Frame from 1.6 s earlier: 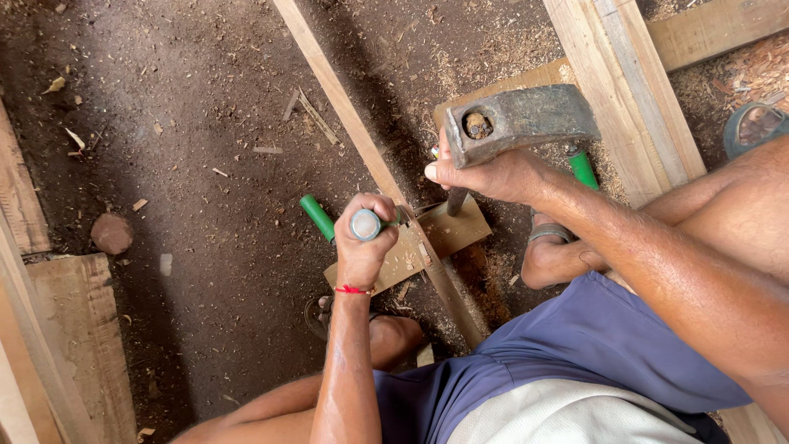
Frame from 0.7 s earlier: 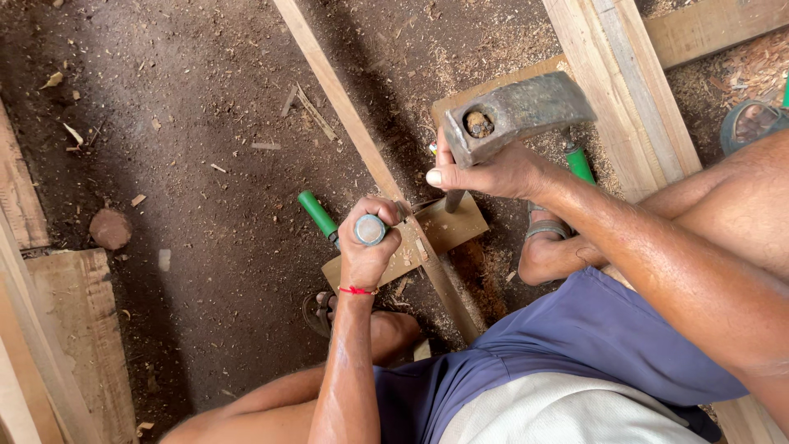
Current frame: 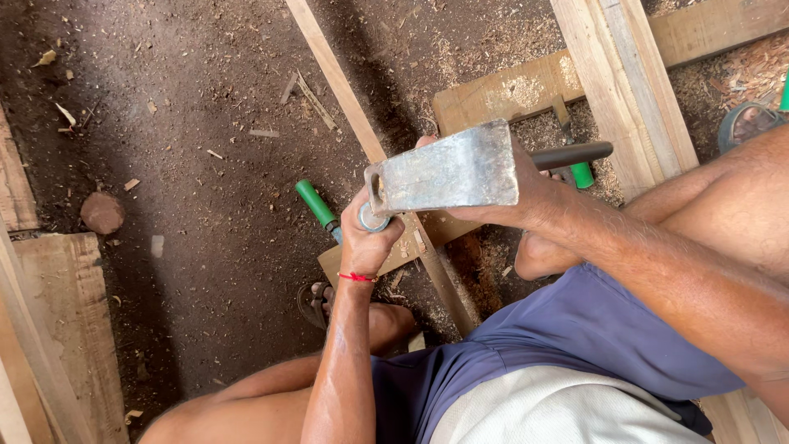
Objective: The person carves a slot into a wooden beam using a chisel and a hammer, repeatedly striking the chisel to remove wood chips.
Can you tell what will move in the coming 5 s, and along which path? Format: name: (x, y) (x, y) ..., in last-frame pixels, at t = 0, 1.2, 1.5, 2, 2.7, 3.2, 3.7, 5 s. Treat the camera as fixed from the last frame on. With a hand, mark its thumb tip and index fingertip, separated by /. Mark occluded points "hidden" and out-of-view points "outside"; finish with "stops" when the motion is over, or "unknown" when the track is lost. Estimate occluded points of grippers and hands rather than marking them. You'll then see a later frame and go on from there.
steel adze-style hammer with wooden handle: (454, 173) (414, 190) (483, 215) (546, 99) (518, 135) (499, 144) (448, 196) (412, 202)
left hand: (400, 221)/(397, 188) (411, 214)/(399, 185) (400, 207)/(387, 196) (392, 226)/(380, 216) (394, 224)/(384, 213) (398, 224)/(388, 212) (407, 200)/(395, 190) (416, 194)/(405, 183)
right hand: (436, 198)/(419, 163) (415, 201)/(426, 179) (430, 212)/(448, 192) (456, 173)/(462, 152) (451, 193)/(455, 169) (444, 191)/(445, 169) (425, 217)/(430, 196) (418, 187)/(432, 182)

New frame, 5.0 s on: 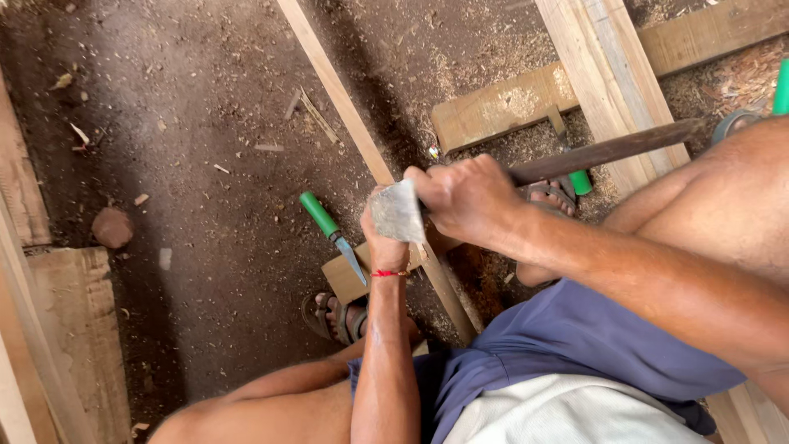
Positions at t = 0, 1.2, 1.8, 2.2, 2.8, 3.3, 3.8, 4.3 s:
steel adze-style hammer with wooden handle: (409, 210) (526, 177) (514, 173) (512, 169) (408, 200) (425, 199) (408, 195) (502, 184)
wide chisel with green handle: hidden (344, 216) (363, 217) (367, 221) (371, 228) (370, 223) (369, 217) (368, 210)
left hand: (414, 202)/(402, 191) (369, 213)/(351, 205) (387, 223)/(369, 209) (394, 225)/(377, 214) (415, 218)/(394, 189) (420, 214)/(396, 188) (425, 207)/(405, 184) (400, 205)/(387, 196)
right hand: (416, 195)/(429, 190) (434, 212)/(462, 207) (423, 212)/(446, 202) (421, 209)/(444, 201) (428, 193)/(431, 197) (417, 201)/(422, 197) (424, 200)/(423, 191) (431, 212)/(431, 180)

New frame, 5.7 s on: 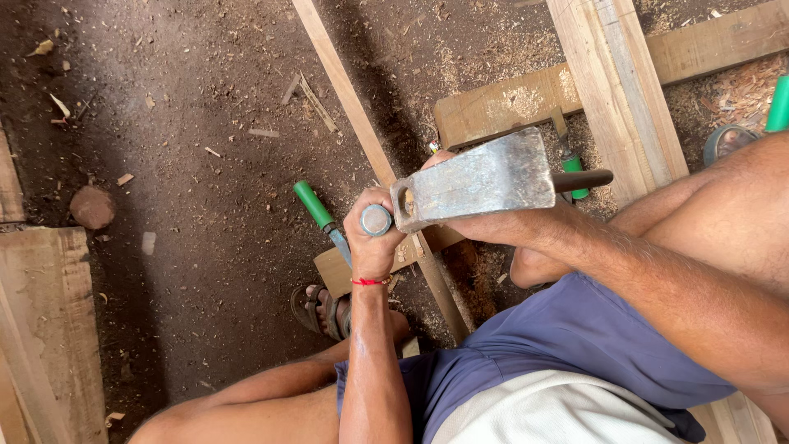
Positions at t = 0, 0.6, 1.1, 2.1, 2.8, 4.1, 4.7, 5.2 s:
steel adze-style hammer with wooden handle: (478, 180) (405, 201) (431, 200) (425, 201) (435, 184) (503, 114) (399, 206) (404, 209)
wide chisel with green handle: (376, 220) (367, 221) hidden hidden (372, 186) (368, 218) hidden hidden
left hand: (414, 219)/(395, 208) (411, 214)/(394, 194) (422, 204)/(403, 183) (418, 200)/(399, 178) (395, 192)/(387, 177) (397, 224)/(384, 213) (404, 208)/(388, 188) (412, 202)/(398, 188)
right hand: (429, 203)/(428, 183) (415, 196)/(425, 198) (415, 206)/(426, 199) (420, 204)/(428, 193) (429, 206)/(426, 199) (433, 181)/(444, 151) (420, 209)/(418, 205) (412, 207)/(421, 203)

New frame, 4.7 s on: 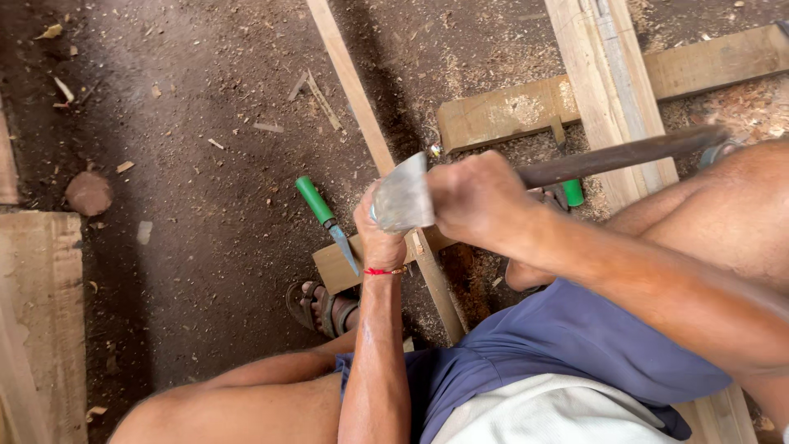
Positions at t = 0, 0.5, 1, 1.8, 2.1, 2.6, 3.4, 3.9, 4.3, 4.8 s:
steel adze-style hammer with wooden handle: (411, 195) (416, 197) (414, 194) (419, 190) (415, 186) (526, 189) (528, 132) (498, 167) (442, 214) (419, 207)
wide chisel with green handle: hidden hidden hidden hidden hidden (373, 197) (379, 210) (384, 210) (371, 212) (384, 212)
left hand: (413, 200)/(398, 181) (420, 195)/(408, 181) (424, 193)/(411, 179) (427, 193)/(412, 171) (432, 203)/(417, 172) (398, 191)/(384, 179) (408, 219)/(395, 205) (410, 218)/(400, 206) (408, 200)/(401, 194) (418, 198)/(412, 191)
right hand: (431, 199)/(430, 195) (424, 196)/(433, 192) (428, 194)/(434, 193) (435, 183)/(439, 185) (450, 194)/(439, 184) (450, 179)/(459, 147) (453, 183)/(463, 154) (441, 194)/(441, 171) (411, 220)/(431, 198) (409, 204)/(436, 186)

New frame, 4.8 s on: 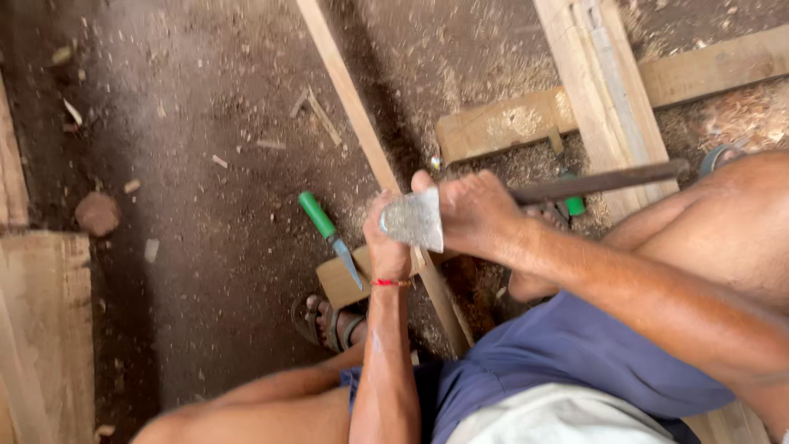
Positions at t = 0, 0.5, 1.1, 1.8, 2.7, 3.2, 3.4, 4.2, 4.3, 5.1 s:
steel adze-style hammer with wooden handle: (419, 218) (459, 224) (543, 161) (539, 143) (504, 205) (488, 183) (482, 191) (498, 161) (532, 153) (509, 150)
wide chisel with green handle: (385, 223) (380, 222) (373, 220) (373, 217) (339, 209) (379, 212) (383, 209) (368, 199) (369, 211) (375, 223)
left hand: (417, 209)/(411, 202) (418, 206)/(409, 193) (403, 214)/(389, 204) (403, 226)/(390, 212) (358, 204)/(342, 196) (402, 217)/(393, 204) (424, 209)/(407, 194) (396, 199)/(379, 188) (394, 210)/(375, 193) (398, 230)/(385, 216)
right hand: (409, 216)/(435, 198) (417, 218)/(441, 201) (449, 169)/(468, 145) (446, 185)/(463, 172) (431, 197)/(442, 185) (434, 191)/(450, 178) (430, 204)/(447, 190) (439, 193)/(442, 170) (450, 191)/(448, 155) (449, 196)/(452, 167)

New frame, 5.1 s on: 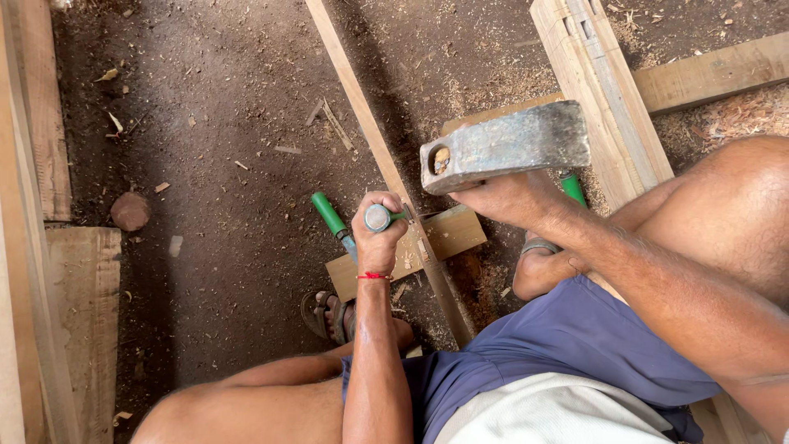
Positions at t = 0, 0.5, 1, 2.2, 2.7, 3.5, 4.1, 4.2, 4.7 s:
steel adze-style hammer with wooden handle: (505, 146) (465, 187) (438, 194) (427, 203) (448, 205) (593, 97) (603, 93) (602, 89) (570, 86)
wide chisel with green handle: (385, 217) (387, 211) (381, 209) hidden hidden (358, 180) (374, 211) stops
narrow chisel with green handle: (340, 233) (340, 233) (340, 233) (340, 233) (340, 233) (340, 233) (347, 229) (348, 223) (347, 187)
left hand: (406, 225)/(394, 210) (425, 212)/(407, 202) (419, 203)/(401, 189) (426, 198)/(419, 194) (424, 197)/(418, 187) (366, 154)/(340, 153) (356, 232)/(337, 219) (351, 223)/(336, 205) (390, 198)/(365, 188)
right hand: (450, 188)/(454, 162) (435, 202)/(440, 186) (422, 205)/(433, 192) (413, 194)/(436, 187) (421, 208)/(442, 195) (519, 89)/(533, 89) (528, 84)/(545, 82) (527, 81)/(545, 79) (491, 85)/(506, 79)

